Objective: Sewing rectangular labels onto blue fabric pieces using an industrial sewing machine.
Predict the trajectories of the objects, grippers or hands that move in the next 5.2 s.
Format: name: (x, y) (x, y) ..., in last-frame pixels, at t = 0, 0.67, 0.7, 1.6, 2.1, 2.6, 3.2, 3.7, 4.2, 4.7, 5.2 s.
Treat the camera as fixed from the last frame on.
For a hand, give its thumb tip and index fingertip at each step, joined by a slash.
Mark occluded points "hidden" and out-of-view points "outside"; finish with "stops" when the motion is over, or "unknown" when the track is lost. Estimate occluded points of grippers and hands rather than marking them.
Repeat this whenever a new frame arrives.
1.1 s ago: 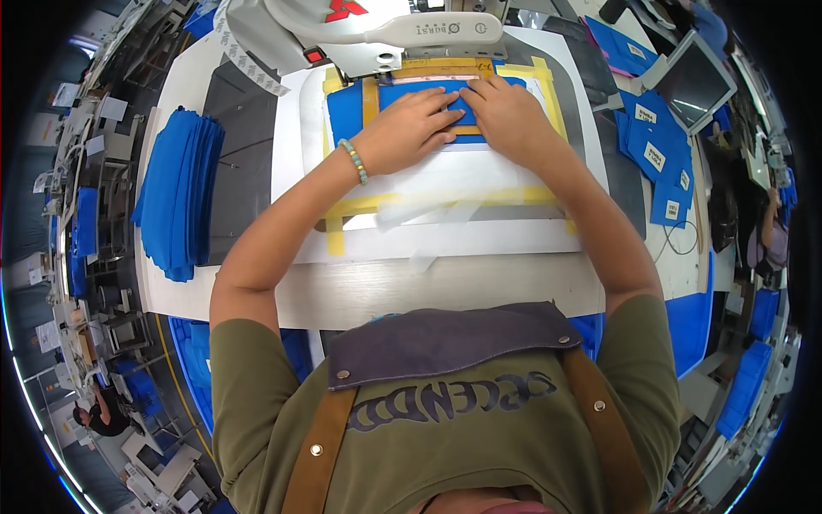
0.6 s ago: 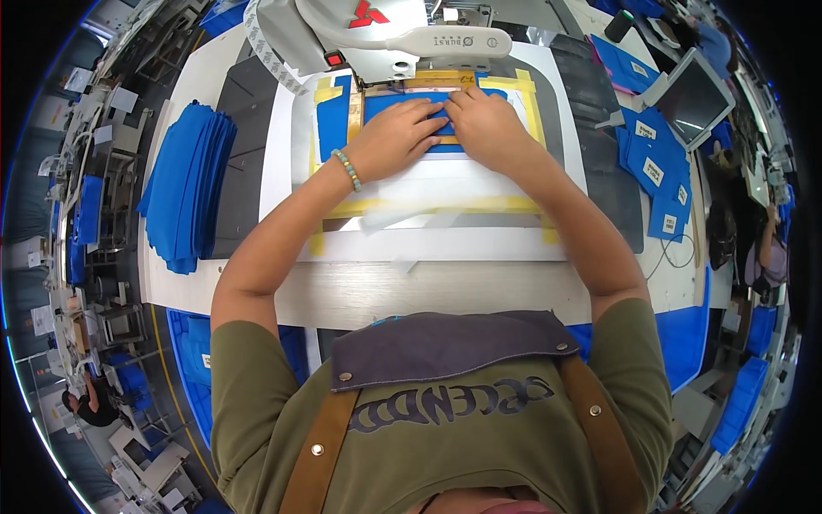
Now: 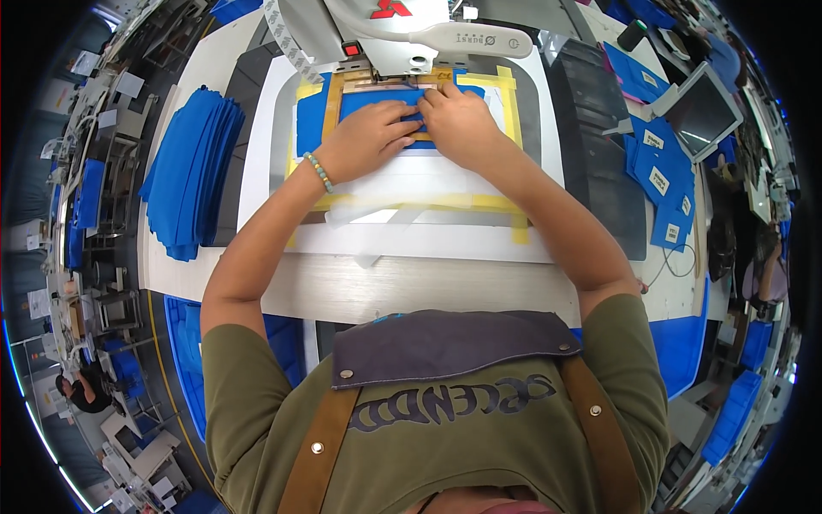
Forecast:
blue fabric piece with white label: (389, 114) (382, 115) (382, 115) (379, 106) (378, 83) (387, 82) (375, 87) (438, 89) (394, 88) (184, 312) (206, 344)
translucent white backing strip: (389, 236) (389, 236) (389, 236) (389, 236) (389, 236) (389, 236) (373, 192) (435, 196) (461, 160) hidden hidden
left hand: (406, 144)/(418, 126) (380, 146)/(394, 124) (382, 148)/(398, 125) (390, 136)/(403, 117) (392, 109)/(404, 94) (324, 79)/(324, 70) (308, 92)/(299, 81) (366, 94)/(363, 83) (322, 82)/(332, 82) (136, 308)/(139, 303) (148, 330)/(151, 331)
right hand: (433, 121)/(427, 113) (434, 148)/(418, 135) (433, 149)/(416, 136) (447, 129)/(435, 116) (458, 121)/(449, 112) (459, 121)/(449, 113) (416, 166)/(403, 155) (438, 191)/(439, 183) (463, 161)/(466, 162) (473, 155)/(473, 151) (504, 116)/(504, 111)

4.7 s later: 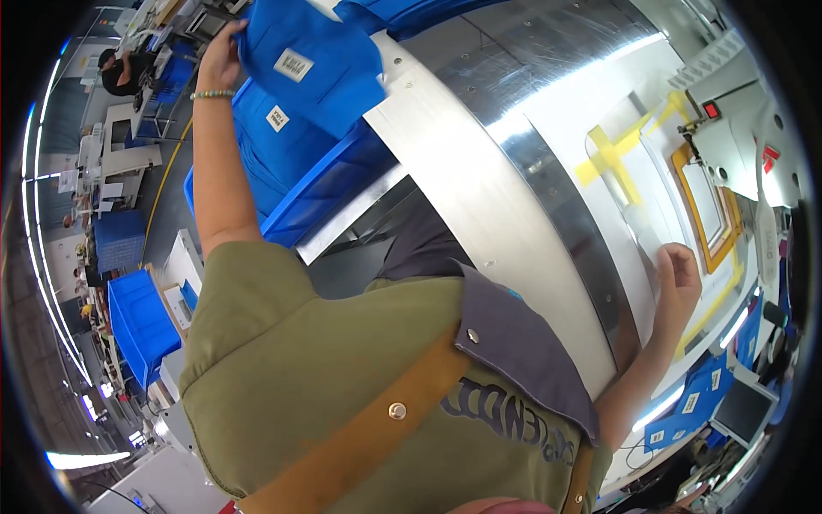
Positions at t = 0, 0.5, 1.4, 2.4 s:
blue fabric piece with white label: (306, 67) (293, 116) stops
left hand: (247, 24)/(254, 23) (233, 54)/(234, 58) (652, 198)/(668, 171) (652, 182)/(663, 160)
right hand: (662, 253)/(664, 251) (700, 261)/(701, 256) (681, 174)/(679, 174) (707, 244)/(705, 243)

